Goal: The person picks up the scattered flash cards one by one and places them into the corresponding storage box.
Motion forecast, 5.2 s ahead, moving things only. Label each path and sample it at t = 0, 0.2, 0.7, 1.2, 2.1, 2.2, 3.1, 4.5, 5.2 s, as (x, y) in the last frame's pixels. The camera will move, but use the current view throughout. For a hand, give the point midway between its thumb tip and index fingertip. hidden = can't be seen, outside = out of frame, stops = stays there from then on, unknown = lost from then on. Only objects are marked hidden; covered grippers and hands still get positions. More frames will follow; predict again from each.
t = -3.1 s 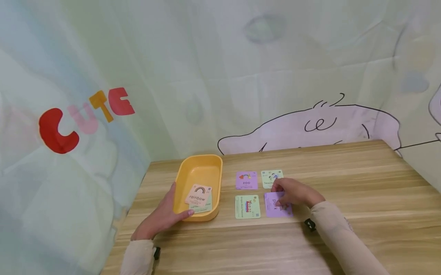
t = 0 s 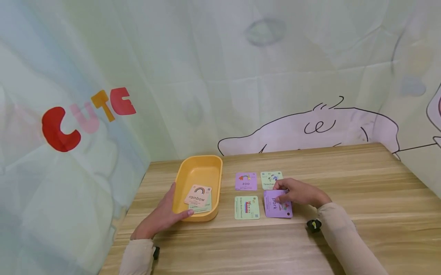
purple 'park' flash card: (278, 204) (278, 203) (277, 200) (275, 197) (269, 193) (269, 193) (258, 188) (230, 183) (225, 182)
right hand: (266, 197) (266, 197) (266, 194) (265, 191) (258, 187) (258, 187) (248, 183) (220, 177) (215, 177)

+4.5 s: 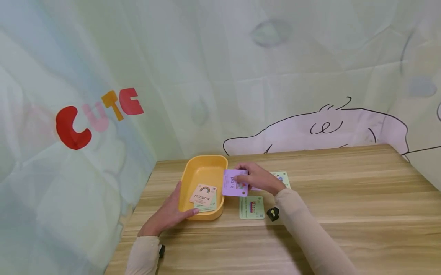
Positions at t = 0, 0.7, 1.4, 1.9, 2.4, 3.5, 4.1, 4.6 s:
purple 'park' flash card: (235, 183) (230, 182) (225, 182) (223, 181) (219, 182) (212, 183) stops
right hand: (225, 177) (220, 177) (217, 176) (214, 176) (211, 177) (203, 178) stops

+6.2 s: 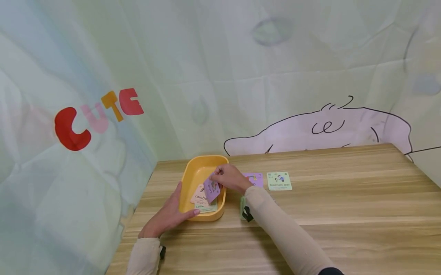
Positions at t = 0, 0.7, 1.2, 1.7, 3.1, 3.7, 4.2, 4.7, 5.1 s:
right hand: (205, 179) (204, 178) (204, 178) (204, 179) (204, 178) (206, 178) (218, 178) (232, 176) (243, 172)

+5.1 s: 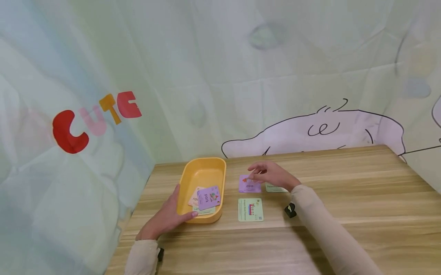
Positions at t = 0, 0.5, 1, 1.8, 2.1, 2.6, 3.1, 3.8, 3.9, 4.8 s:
right hand: (241, 173) (255, 168) (263, 168) (263, 174) stops

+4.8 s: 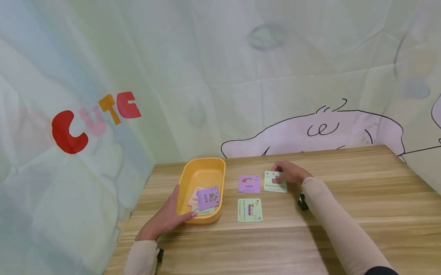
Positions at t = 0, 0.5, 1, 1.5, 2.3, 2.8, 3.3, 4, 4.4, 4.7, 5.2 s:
right hand: (264, 176) (264, 176) (264, 176) (265, 176) (266, 175) (266, 174) (266, 174) (265, 173) (265, 171) (265, 170) (263, 166)

